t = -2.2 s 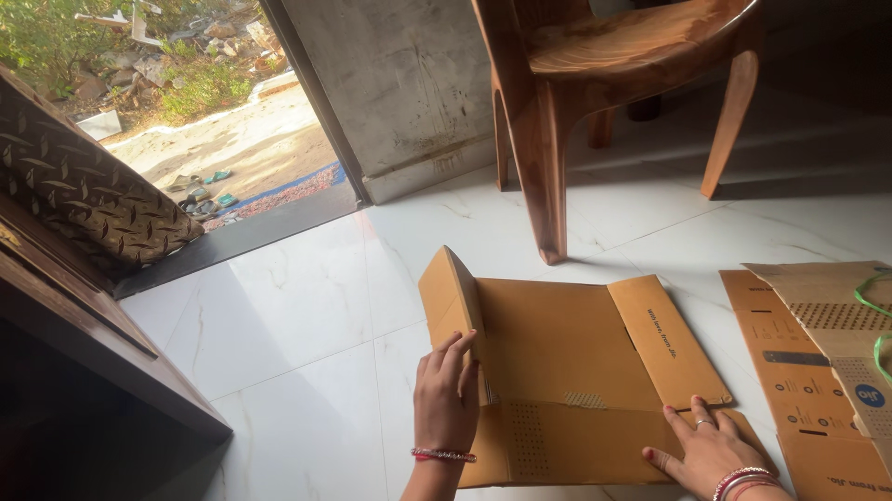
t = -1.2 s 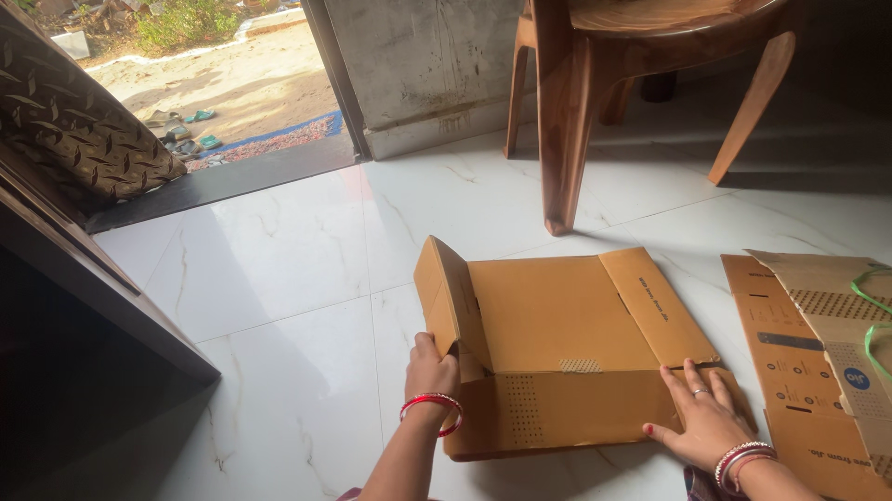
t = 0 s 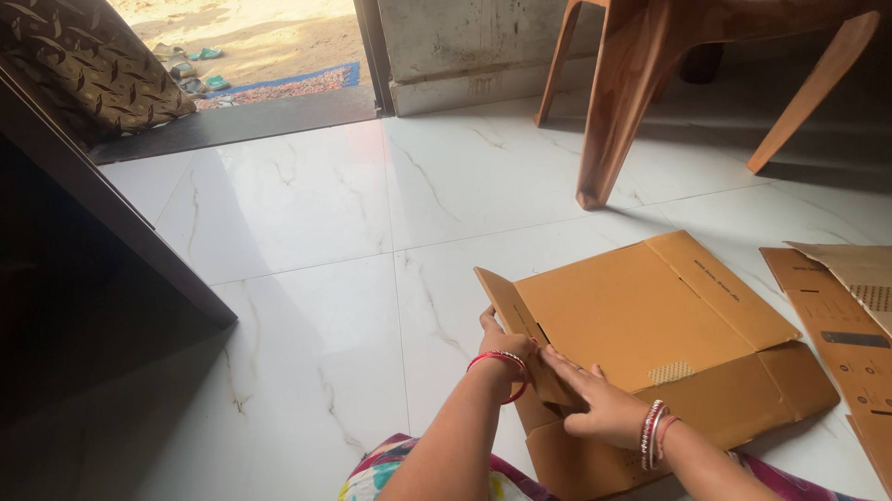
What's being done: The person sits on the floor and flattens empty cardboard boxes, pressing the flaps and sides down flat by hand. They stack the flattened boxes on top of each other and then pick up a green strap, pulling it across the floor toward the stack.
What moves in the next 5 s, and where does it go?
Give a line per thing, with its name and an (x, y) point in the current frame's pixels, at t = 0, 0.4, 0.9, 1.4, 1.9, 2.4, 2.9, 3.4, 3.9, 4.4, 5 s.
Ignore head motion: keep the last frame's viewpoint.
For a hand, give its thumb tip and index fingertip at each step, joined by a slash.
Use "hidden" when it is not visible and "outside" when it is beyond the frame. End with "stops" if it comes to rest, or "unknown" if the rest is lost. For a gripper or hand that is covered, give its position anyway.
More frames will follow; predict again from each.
large brown cardboard box: (648, 348) (646, 355) (630, 356) (625, 351) (625, 348) (634, 349) (634, 346) (631, 344) (631, 347) (623, 347) (639, 356)
left hand: (534, 342)/(494, 303) (527, 340)/(496, 316) (530, 381)/(497, 314) (586, 452)/(554, 359) (578, 456)/(552, 356) (576, 421)/(551, 349) (532, 320)/(499, 288) (547, 333)/(526, 299) (584, 370)/(562, 333) (585, 366)/(565, 327) (585, 368)/(561, 333)
right hand: (565, 415)/(543, 342) (589, 439)/(600, 361) (605, 458)/(600, 375) (604, 394)/(619, 348) (595, 421)/(619, 347) (569, 416)/(583, 362) (572, 412)/(590, 358) (571, 407)/(588, 355) (594, 386)/(607, 345) (670, 350)/(692, 314) (688, 364)/(713, 336)

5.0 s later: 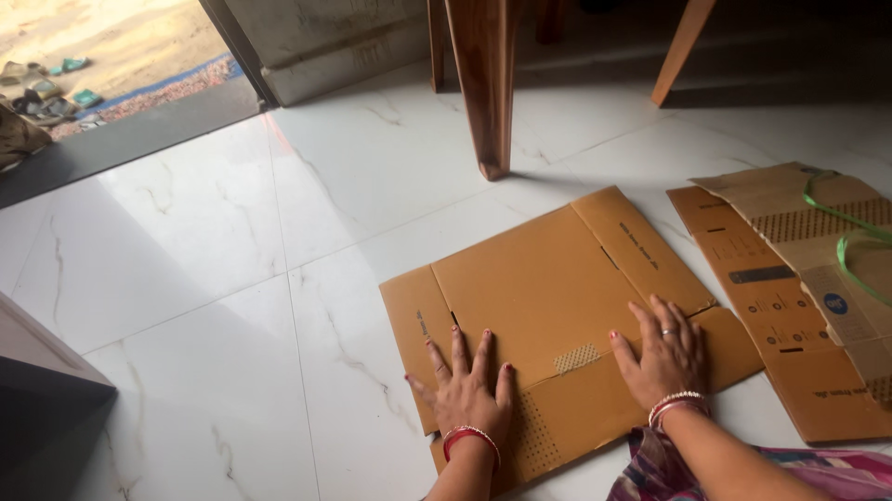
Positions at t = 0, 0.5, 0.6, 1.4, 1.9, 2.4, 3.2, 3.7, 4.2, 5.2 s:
large brown cardboard box: (557, 334) (568, 375) (572, 374) (506, 307) (573, 382) (539, 363) (541, 351) (543, 355) (564, 340) (514, 237)
tan cardboard box with patterned stripes: (825, 262) (825, 262) (825, 262) (825, 262) (825, 262) (825, 262) (825, 262) (825, 262) (825, 262) (675, 291)
left hand: (501, 362)/(473, 327) (431, 370)/(377, 361) (433, 363)/(414, 363) (415, 323)/(412, 307) (473, 408)/(529, 387) (524, 469)/(536, 410) (452, 437)/(424, 367) (496, 464)/(450, 367) (492, 457)/(459, 356) (558, 460)/(504, 362)
right hand: (608, 330)/(629, 294) (592, 371)/(617, 326) (595, 365)/(616, 324) (623, 332)/(651, 303) (709, 325)/(678, 318) (581, 402)/(598, 348) (600, 377)/(609, 323) (609, 366)/(611, 312) (648, 314)/(650, 282) (620, 365)/(618, 302)

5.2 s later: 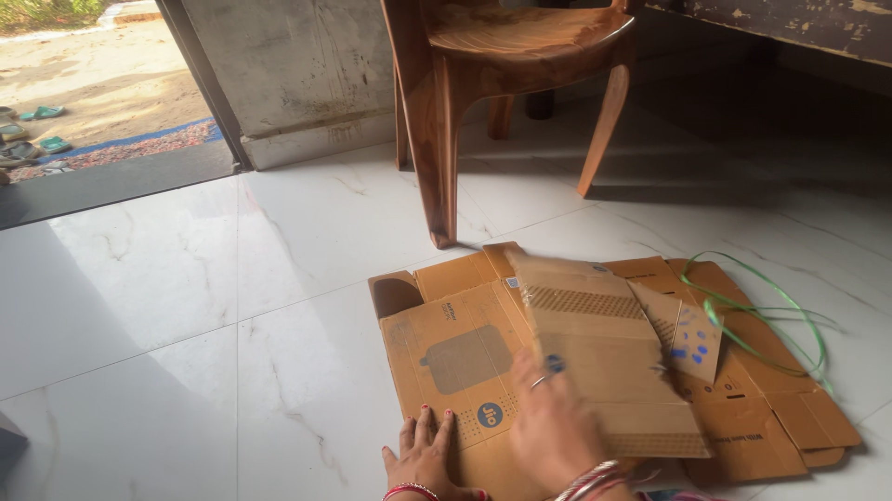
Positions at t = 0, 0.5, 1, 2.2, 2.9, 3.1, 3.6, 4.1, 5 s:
tan cardboard box with patterned stripes: (602, 355) (587, 356) (517, 391) (509, 401) (518, 396) (516, 394) stops
left hand: outside/(444, 412) outside/(445, 414) (443, 404)/(438, 395) (456, 418)/(450, 382) (459, 419)/(451, 379) (459, 419)/(451, 380) (454, 412)/(447, 380) (454, 410)/(446, 378) (450, 396)/(427, 382)
right hand: (533, 411)/(535, 356) (610, 361)/(654, 340) (580, 394)/(568, 373) (590, 305)/(576, 310) (598, 281)/(562, 288) (603, 289)/(581, 282) (662, 304)/(644, 293) (589, 323)/(567, 329) (532, 360)/(533, 312)

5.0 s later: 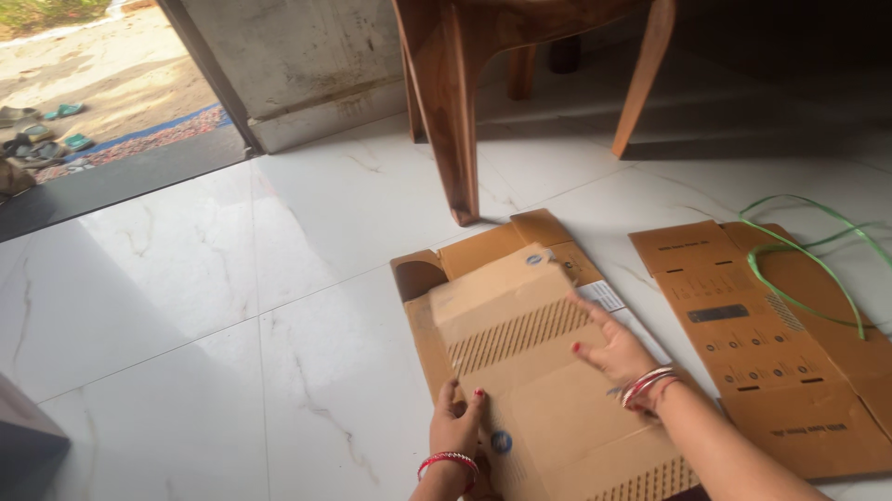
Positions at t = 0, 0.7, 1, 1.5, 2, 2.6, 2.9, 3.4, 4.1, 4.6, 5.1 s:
large brown cardboard box: (467, 267) (467, 267) (467, 267) (510, 386) (448, 373) (444, 359) (443, 372) stops
tan cardboard box with patterned stripes: (546, 383) (526, 364) (528, 365) (500, 369) (463, 351) (472, 341) (469, 357) (472, 371) (491, 373) (468, 373) (467, 361)
left hand: (477, 390)/(452, 374) (487, 405)/(466, 367) (525, 435)/(476, 377) (474, 416)/(444, 361) (423, 362)/(429, 314) (456, 344)/(434, 311) (450, 372)/(419, 339) (458, 411)/(421, 371) (496, 493)/(493, 389) outside/(497, 378) (475, 458)/(494, 381)
right hand: (567, 350)/(566, 295) (549, 336)/(548, 296) (553, 341)/(586, 298) (543, 393)/(593, 337) (508, 458)/(546, 406) (492, 465)/(474, 423) (478, 453)/(503, 438) (503, 398)/(517, 341) (528, 443)/(534, 365) (545, 393)/(513, 360) (572, 395)/(542, 359)

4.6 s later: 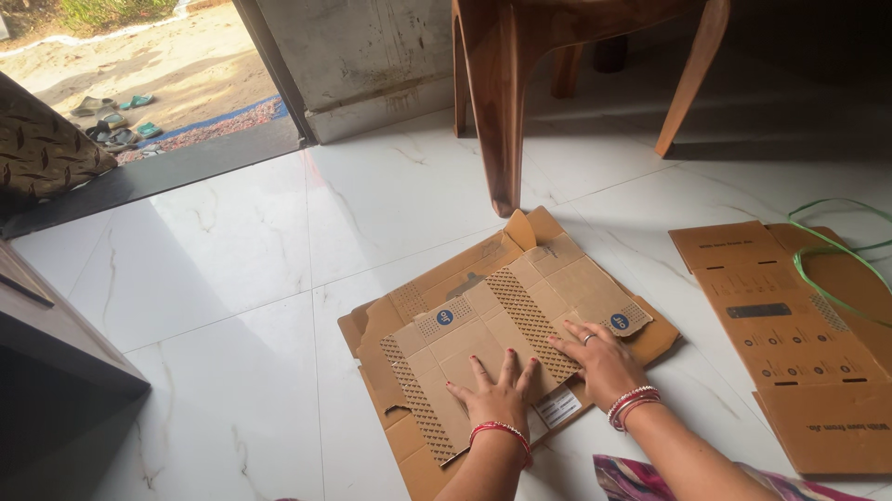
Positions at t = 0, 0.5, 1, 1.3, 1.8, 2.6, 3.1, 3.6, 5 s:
tan cardboard box with patterned stripes: (509, 345) (508, 335) (521, 342) (521, 342) (521, 342) (521, 342) (521, 342) (521, 342) (495, 423)
orange-brown box with printed icons: (797, 338) (797, 338) (805, 343) (813, 328) (864, 202) (584, 229) (531, 310) (524, 321) (517, 317)
left hand: (525, 469)/(533, 356) (508, 428)/(529, 358) (511, 448)/(536, 363) (515, 451)/(539, 362) (519, 444)/(543, 362) (523, 435)/(544, 363) (523, 420)/(532, 392) (545, 431)/(550, 394) (465, 263)/(438, 253)
right hand: (579, 373)/(549, 340) (606, 377)/(577, 341) (727, 393)/(776, 337) (765, 366)/(768, 349) outside (737, 209)/(708, 181) (616, 359)/(589, 347) (609, 368)/(584, 356) (572, 385)/(577, 409)

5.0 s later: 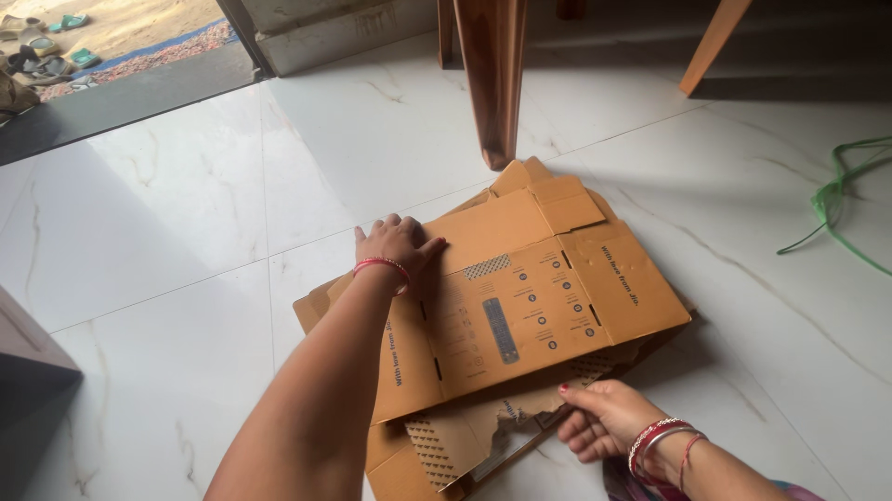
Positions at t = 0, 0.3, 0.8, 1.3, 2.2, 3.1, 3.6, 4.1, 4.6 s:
large brown cardboard box: (397, 438) (397, 438) (397, 438) (397, 438) (461, 366) (533, 377) stops
tan cardboard box with patterned stripes: (474, 434) (488, 462) (513, 443) (555, 347) (580, 308) (585, 242) (585, 242) (585, 242) hidden
orange-brown box with printed icons: (505, 299) (486, 320) (475, 328) (461, 309) (477, 314) (510, 307) (505, 325) (518, 323) (526, 323)
left hand: (442, 240)/(411, 226) (401, 263)/(376, 269) (375, 289)/(362, 286) (343, 281)/(335, 290) (386, 303)/(347, 315) (426, 316)/(395, 290) (437, 305)/(384, 297) (444, 310)/(384, 284) (468, 341)/(412, 301)
right hand: (565, 386)/(571, 411) (576, 376)/(573, 391) (575, 374)/(569, 388) (571, 369)/(569, 386) (594, 349)/(601, 373) (588, 354)/(603, 333) (577, 351)/(608, 314) (583, 345)/(619, 310) (582, 348)/(617, 312)

